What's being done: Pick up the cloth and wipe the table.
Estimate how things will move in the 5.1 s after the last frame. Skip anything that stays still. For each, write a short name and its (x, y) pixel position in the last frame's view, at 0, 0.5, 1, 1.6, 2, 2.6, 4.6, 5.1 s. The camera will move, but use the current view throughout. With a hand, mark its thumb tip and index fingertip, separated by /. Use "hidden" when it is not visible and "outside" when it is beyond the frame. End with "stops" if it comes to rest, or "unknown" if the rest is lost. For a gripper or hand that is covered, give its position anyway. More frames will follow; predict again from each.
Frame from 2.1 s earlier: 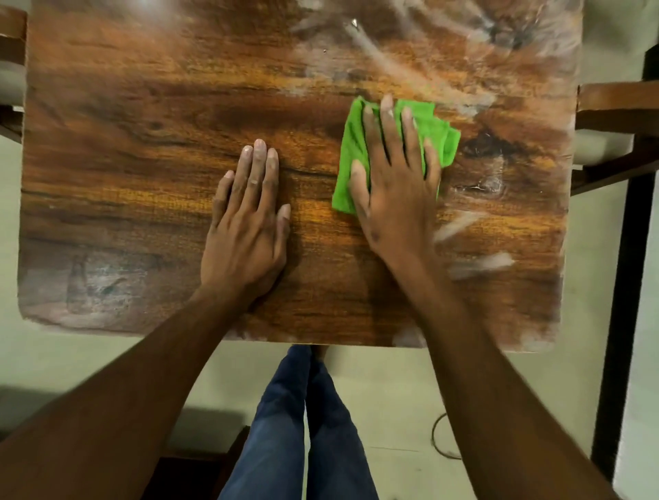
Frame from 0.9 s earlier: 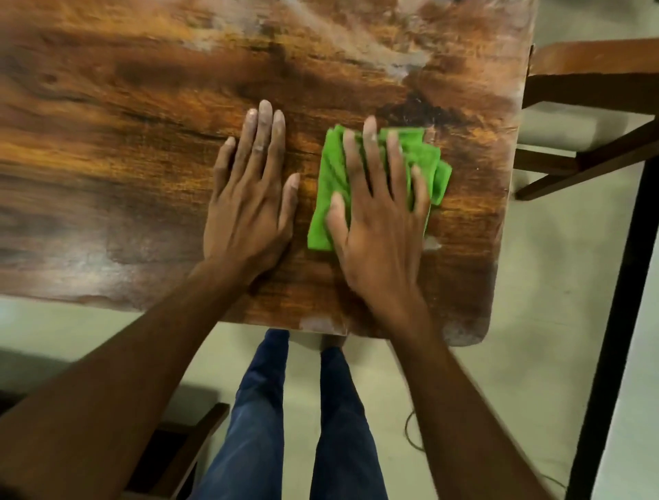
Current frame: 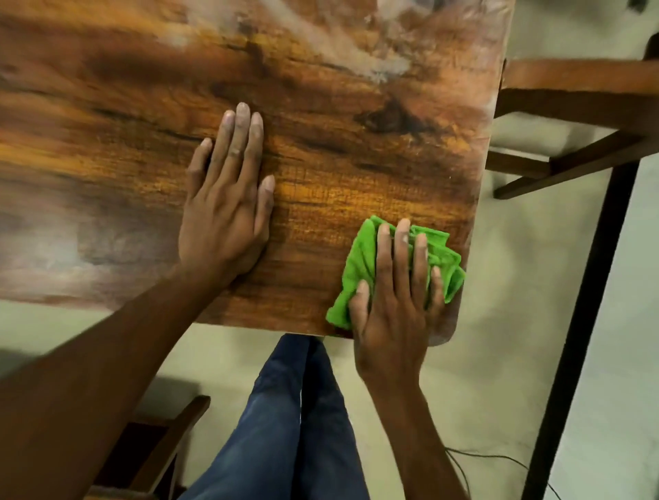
green cleaning cloth: (395, 273) (399, 168) (447, 120) (401, 206) stops
left hand: (264, 174)/(248, 115) (266, 175)/(249, 114) (266, 174)/(248, 113) (261, 158)/(244, 107) (321, 44)/outside unknown
right hand: (366, 283)/(394, 233) (372, 184)/(394, 123) (425, 127)/(452, 69) (437, 152)/(457, 79) unknown

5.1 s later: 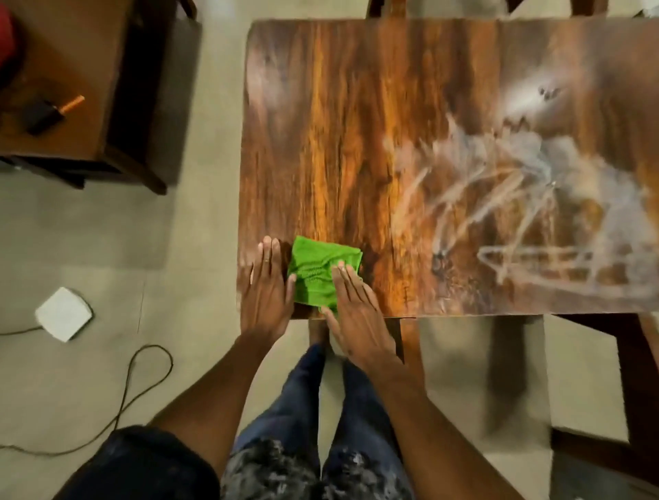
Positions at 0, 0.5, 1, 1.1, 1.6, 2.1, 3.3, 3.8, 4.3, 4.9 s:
green cleaning cloth: (324, 274) (359, 279) (406, 246) (403, 203) (427, 272) (416, 162) (462, 254) (456, 159) (490, 237) (491, 145)
left hand: (290, 270)/(272, 242) (312, 261)/(302, 233) (340, 253)/(330, 224) (339, 253)/(329, 224) (340, 253)/(330, 223) (339, 251)/(329, 222) (414, 196)/(405, 168) stops
right hand: (324, 303)/(336, 266) (339, 267)/(356, 240) (383, 243)/(402, 216) (381, 200)/(397, 174) (404, 271)/(416, 243) (399, 165)/(409, 140) (447, 253)/(460, 227) (440, 157)/(452, 133) (477, 238)/(487, 211) (476, 143)/(486, 122)

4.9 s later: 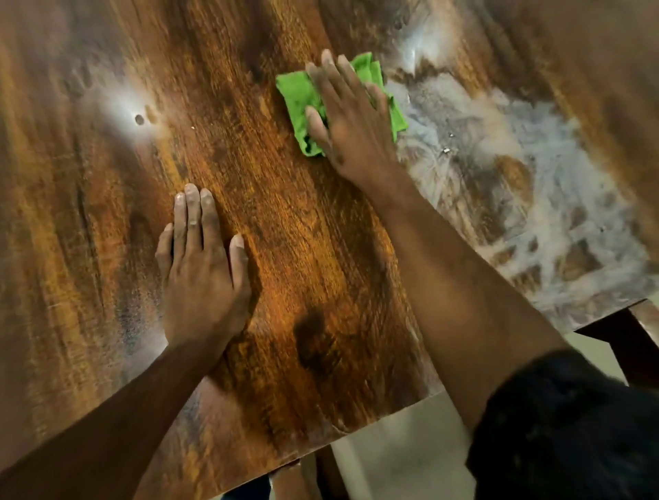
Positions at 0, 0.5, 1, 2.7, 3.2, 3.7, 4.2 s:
green cleaning cloth: (341, 104) (434, 302) (374, 150) (268, 432) (424, 261) (389, 99) (492, 292)
left hand: (232, 236)/(199, 192) (237, 236)/(202, 192) (236, 236)/(201, 192) (224, 242)/(190, 199) (262, 257)/(248, 207) (261, 257)/(252, 206) (265, 255)/(256, 206)
right hand: (311, 109)/(318, 67) (408, 314)/(413, 263) (345, 158)/(349, 112) (246, 462)/(231, 396) (399, 265)/(410, 218) (367, 107)/(370, 70) (473, 303)/(471, 258)

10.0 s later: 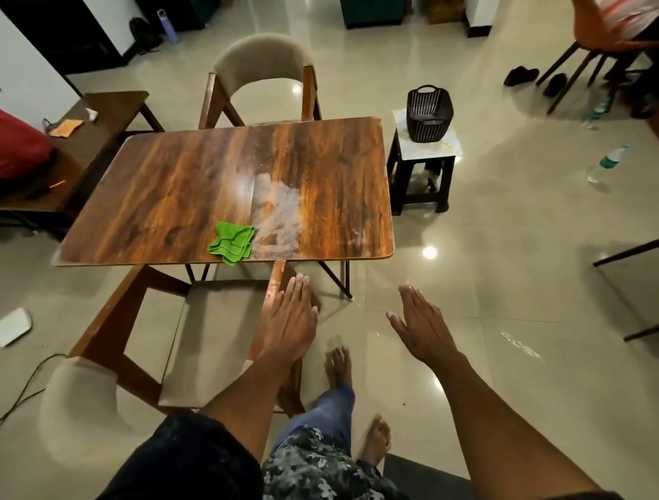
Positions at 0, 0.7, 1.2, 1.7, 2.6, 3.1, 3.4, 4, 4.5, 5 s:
green cleaning cloth: (233, 242) (233, 242) (233, 242) (233, 242) (249, 205) (256, 191) (251, 243) (266, 157) (253, 249) (270, 190)
left hand: (312, 303)/(302, 276) (315, 225)/(307, 206) (261, 227)/(250, 211) (232, 233)/(221, 229) (225, 216)/(217, 203) (226, 211)/(221, 199) (222, 214)/(218, 202) (228, 210)/(223, 202) (231, 217)/(225, 208) (229, 209)/(224, 201)
right hand: (391, 311)/(403, 287) (386, 227)/(397, 208) (327, 202)/(336, 188) (281, 206)/(286, 196) (240, 210)/(248, 192) (244, 195)/(254, 180) (238, 247)/(247, 225) (257, 159)/(263, 148) (240, 254)/(243, 232) (260, 191)/(267, 175)

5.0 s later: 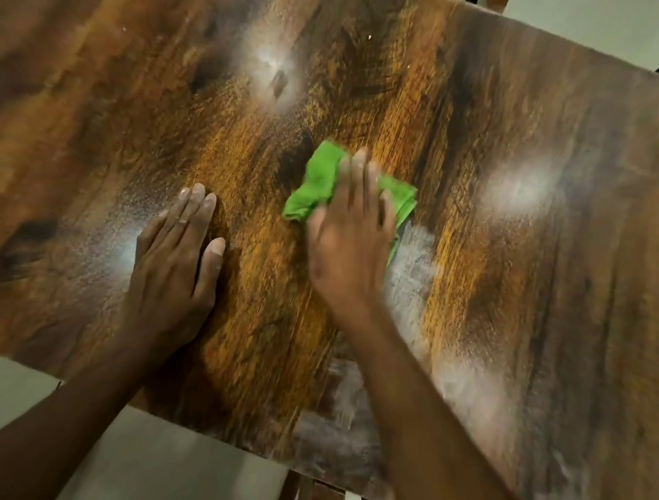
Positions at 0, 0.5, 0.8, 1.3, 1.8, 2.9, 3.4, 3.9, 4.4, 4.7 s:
green cleaning cloth: (350, 201) (297, 328) (276, 351) (296, 257) (246, 388) (279, 354) (391, 207) (311, 407) (396, 211) (314, 402)
left hand: (214, 239)/(208, 195) (211, 242)/(202, 192) (215, 241)/(206, 192) (202, 236)/(196, 190) (164, 260)/(144, 206) (193, 278)/(181, 224) (278, 263)/(265, 210) stops
right hand: (326, 203)/(361, 159) (251, 351)/(292, 288) (232, 382)/(267, 308) (259, 271)/(289, 218) (210, 434)/(235, 356) (245, 384)/(274, 319) (366, 221)/(396, 179) (279, 445)/(308, 368) (377, 224)/(402, 180) (272, 443)/(312, 371)

